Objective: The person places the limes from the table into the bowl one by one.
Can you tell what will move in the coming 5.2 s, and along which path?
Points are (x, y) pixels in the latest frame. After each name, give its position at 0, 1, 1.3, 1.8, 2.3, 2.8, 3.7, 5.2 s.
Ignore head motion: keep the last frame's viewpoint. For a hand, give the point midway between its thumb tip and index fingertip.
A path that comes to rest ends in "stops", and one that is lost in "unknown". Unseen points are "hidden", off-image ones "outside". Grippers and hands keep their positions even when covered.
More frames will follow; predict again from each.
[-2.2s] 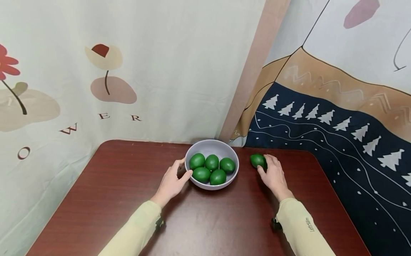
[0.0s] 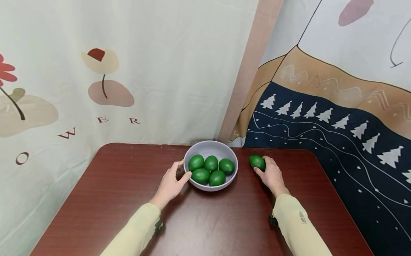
green lime: (258, 163) (257, 166) (255, 166) (254, 166) (254, 164) (252, 162) (243, 159) (234, 156)
right hand: (255, 163) (253, 166) (252, 166) (251, 166) (250, 165) (247, 163) (239, 160) (228, 156)

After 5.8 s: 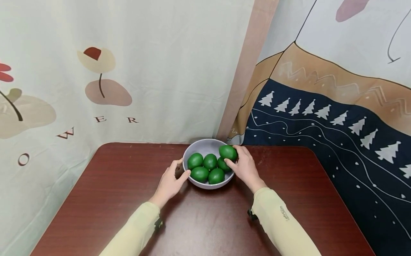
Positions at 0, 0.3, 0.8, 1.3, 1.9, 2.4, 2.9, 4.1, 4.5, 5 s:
green lime: (228, 153) (227, 152) (224, 150) (222, 150) stops
right hand: (223, 154) (222, 153) (219, 151) (217, 150) (216, 149) (214, 149) (213, 149) (221, 154) (225, 157) (234, 160)

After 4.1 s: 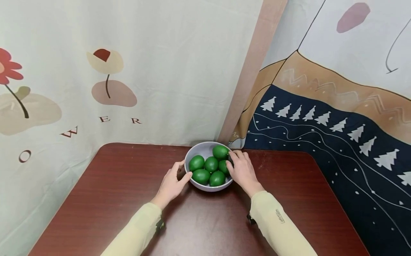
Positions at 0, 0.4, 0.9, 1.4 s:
right hand: (223, 156) (227, 160) (236, 163) unknown

